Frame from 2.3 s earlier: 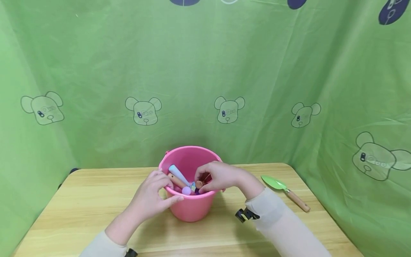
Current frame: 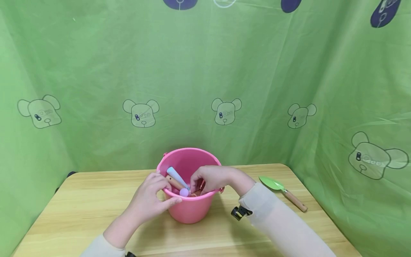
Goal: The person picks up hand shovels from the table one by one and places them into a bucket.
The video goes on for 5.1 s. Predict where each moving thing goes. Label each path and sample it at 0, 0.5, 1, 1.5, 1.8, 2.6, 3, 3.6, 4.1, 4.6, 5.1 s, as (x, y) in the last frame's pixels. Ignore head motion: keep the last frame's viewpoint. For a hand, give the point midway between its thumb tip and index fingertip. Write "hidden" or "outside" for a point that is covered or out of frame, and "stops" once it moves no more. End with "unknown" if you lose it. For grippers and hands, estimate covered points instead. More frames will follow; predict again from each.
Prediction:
right hand: (207, 194) (208, 193) (209, 187) (208, 185) (208, 185) (213, 183) (218, 183) (227, 180) (233, 177) (243, 175) (251, 172)

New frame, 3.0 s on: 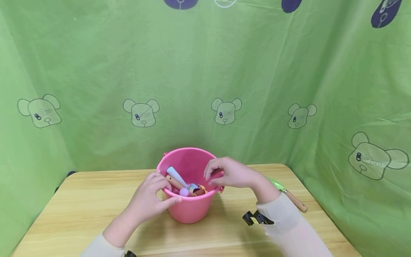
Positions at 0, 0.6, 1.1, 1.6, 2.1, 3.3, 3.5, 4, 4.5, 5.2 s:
right hand: (218, 183) (227, 180) (233, 177) (243, 175) (251, 172) (264, 170) (267, 170) (272, 171) (280, 175) (290, 183)

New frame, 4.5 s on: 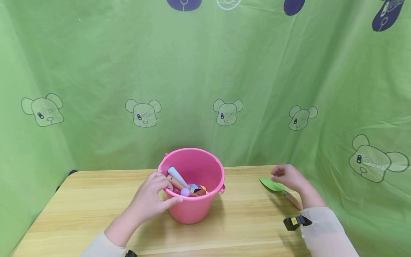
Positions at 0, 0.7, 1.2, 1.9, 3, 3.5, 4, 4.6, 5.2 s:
green hand shovel with wooden handle: (284, 191) (284, 191) (284, 191) (283, 193) hidden hidden (282, 189) (278, 183) (275, 180)
right hand: (280, 176) (290, 184) (297, 190) (297, 194) unknown

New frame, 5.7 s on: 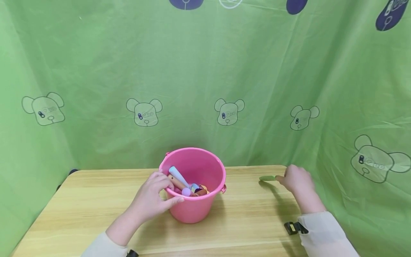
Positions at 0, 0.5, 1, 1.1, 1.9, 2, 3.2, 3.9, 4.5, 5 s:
green hand shovel with wooden handle: (277, 178) (276, 178) (274, 178) (273, 178) (268, 178) (267, 178) (258, 182) (252, 184) (248, 186) (246, 188)
right hand: (291, 179) (288, 177) (284, 177) (283, 177) (277, 177) (277, 177) (268, 179) (261, 183) (257, 186) (255, 186)

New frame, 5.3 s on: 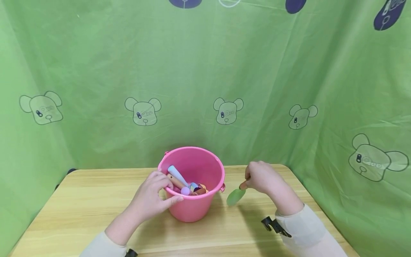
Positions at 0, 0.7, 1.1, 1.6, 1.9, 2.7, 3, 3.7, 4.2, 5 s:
green hand shovel with wooden handle: (243, 187) (243, 185) (246, 178) (251, 163) (248, 155) (232, 146) (225, 148) (213, 160) (209, 167) (207, 174)
right hand: (253, 186) (254, 183) (260, 175) (261, 164) (265, 156) (250, 148) (240, 149) (225, 159) (220, 164) (219, 169)

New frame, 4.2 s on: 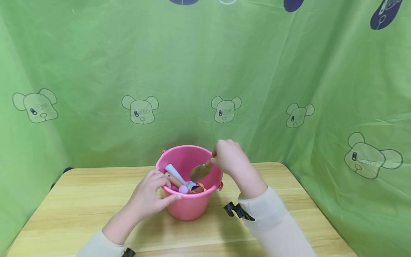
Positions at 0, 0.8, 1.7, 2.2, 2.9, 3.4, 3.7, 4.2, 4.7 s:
green hand shovel with wooden handle: (207, 166) (205, 173) (201, 178) (197, 180) stops
right hand: (218, 163) (217, 167) (214, 171) (213, 176) (210, 181) (210, 182) (211, 180) (215, 181) (215, 183)

